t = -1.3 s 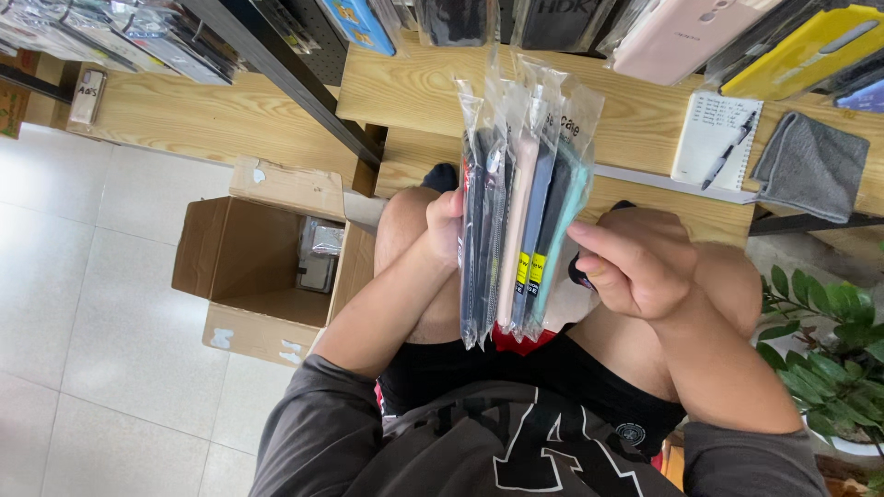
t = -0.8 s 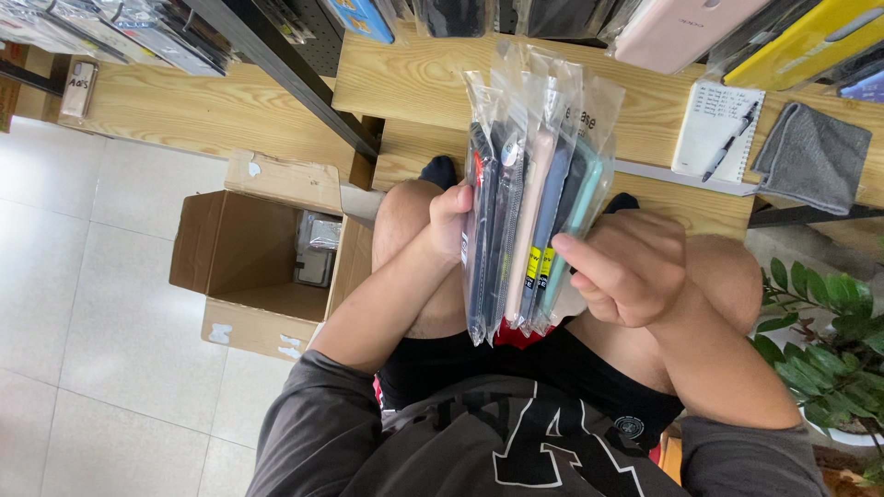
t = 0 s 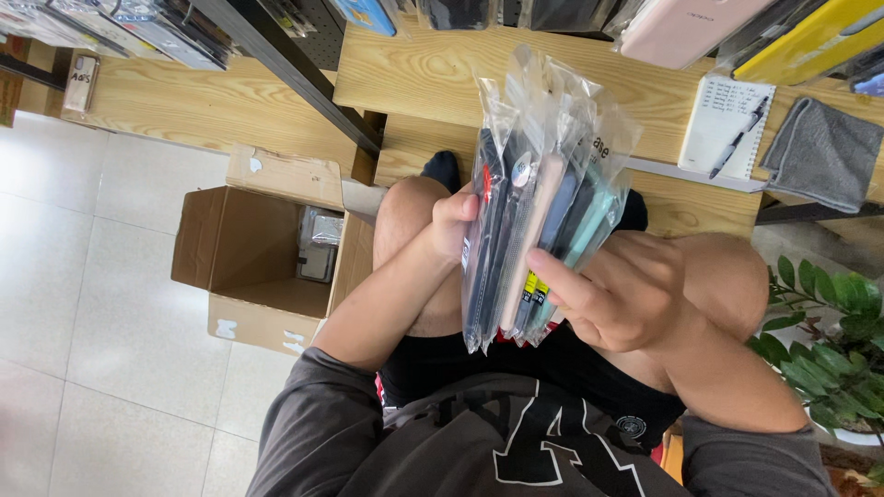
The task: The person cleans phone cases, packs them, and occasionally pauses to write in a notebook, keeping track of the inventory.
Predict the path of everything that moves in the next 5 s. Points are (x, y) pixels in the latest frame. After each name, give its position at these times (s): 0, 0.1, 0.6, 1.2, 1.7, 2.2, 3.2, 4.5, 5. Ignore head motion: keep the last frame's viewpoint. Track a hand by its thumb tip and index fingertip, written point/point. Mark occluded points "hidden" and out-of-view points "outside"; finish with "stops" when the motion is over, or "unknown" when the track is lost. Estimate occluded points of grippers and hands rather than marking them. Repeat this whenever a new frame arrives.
bundle of phone cases in plastic bags: (539, 221) (538, 221) (539, 218) (541, 210) (529, 184) (581, 149) (536, 145) (608, 133) (605, 132)
left hand: (481, 210)/(529, 193) (482, 212)/(535, 191) (487, 207)/(536, 188) (496, 205)/(526, 179) (518, 203)/(531, 157) (561, 183)/(547, 123) (524, 146)/(519, 102) unknown
right hand: (561, 304)/(523, 260) (560, 304)/(513, 260) (554, 301)/(523, 249) (553, 291)/(507, 255) (717, 194)/(777, 49) (501, 246)/(491, 204) (575, 147)/(606, 85) (653, 131)/(676, 80) (650, 131)/(678, 80)

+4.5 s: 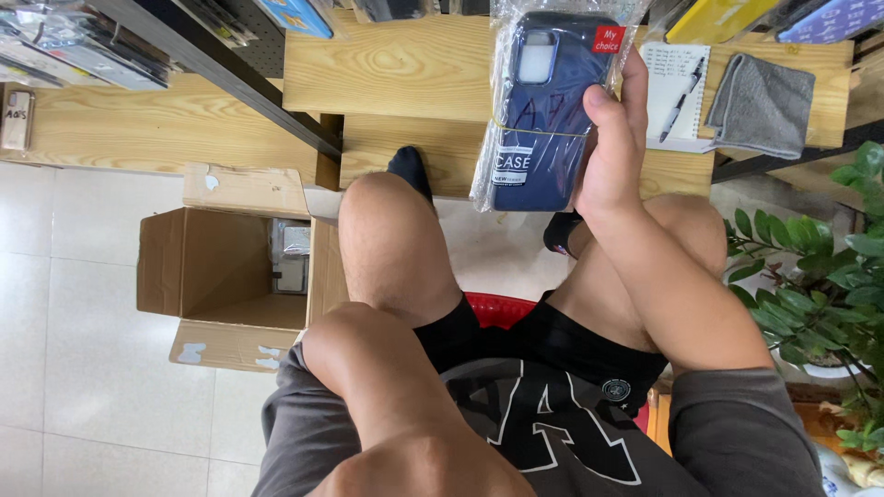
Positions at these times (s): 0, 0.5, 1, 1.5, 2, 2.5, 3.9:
bundle of phone cases in plastic bags: (552, 108) (551, 108) (553, 104) (537, 117) (532, 112) (543, 161) (516, 76)
white spiral notebook: (673, 94) (673, 94) (673, 94) (673, 94) (673, 94) (673, 94) (725, 121)
right hand: (593, 100)/(609, 48) (591, 100)/(612, 49) (593, 98)/(609, 45) (568, 130)/(558, 81) (567, 95)/(561, 60) (698, 90)/(710, 54) (748, 176)/(748, 155)

